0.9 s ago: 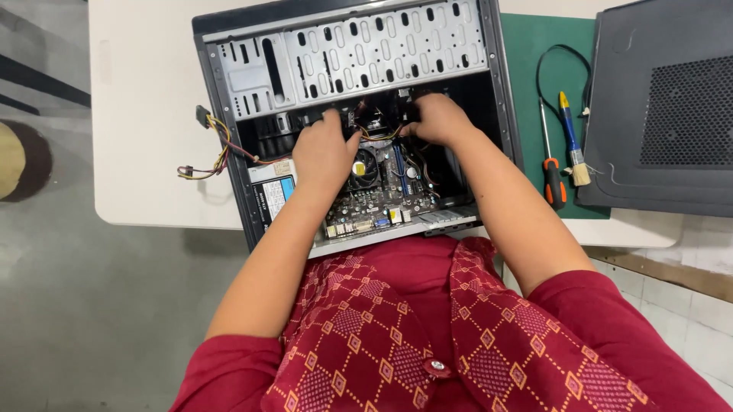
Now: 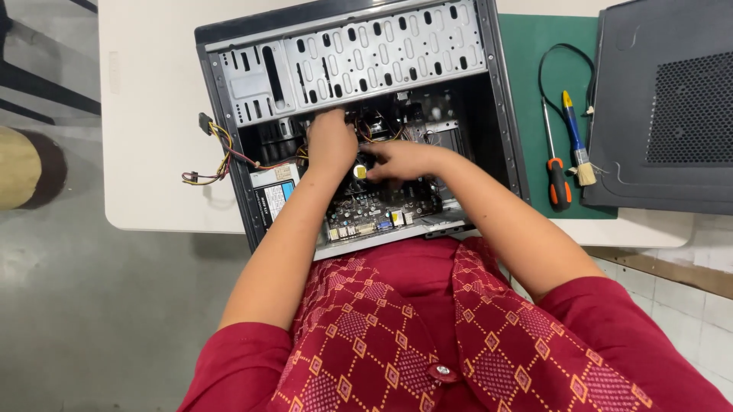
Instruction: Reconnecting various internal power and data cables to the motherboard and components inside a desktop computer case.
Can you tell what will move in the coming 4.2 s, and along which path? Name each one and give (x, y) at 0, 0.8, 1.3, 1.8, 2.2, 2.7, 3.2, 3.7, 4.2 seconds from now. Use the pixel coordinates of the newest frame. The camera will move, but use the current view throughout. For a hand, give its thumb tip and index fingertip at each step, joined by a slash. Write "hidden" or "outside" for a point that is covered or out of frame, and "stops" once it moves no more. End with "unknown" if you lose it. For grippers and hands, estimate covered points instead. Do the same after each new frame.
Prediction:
power cable with black drive connectors: (220, 149) (220, 149) (220, 149) (220, 149) (220, 149) (220, 149) (263, 164) (314, 107) (308, 134)
multicolored motherboard power wire bundle: (373, 136) (358, 137) (362, 119) (364, 120) (359, 122) (361, 123) (350, 133) stops
left hand: (348, 124)/(346, 119) (352, 149)/(350, 141) (353, 116)/(349, 117) (345, 104)/(340, 95) (342, 101)/(336, 95) (358, 150)/(347, 141) (234, 137)/(208, 130) (312, 111)/(311, 91) (283, 125)/(292, 111)
right hand: (370, 176)/(365, 150) (364, 129)/(367, 122) (395, 146)/(387, 129) (425, 131)/(421, 114) (422, 134)/(419, 122) (431, 130)/(427, 120) (441, 110)/(440, 93) (430, 109)/(422, 97) (408, 131)/(391, 132)

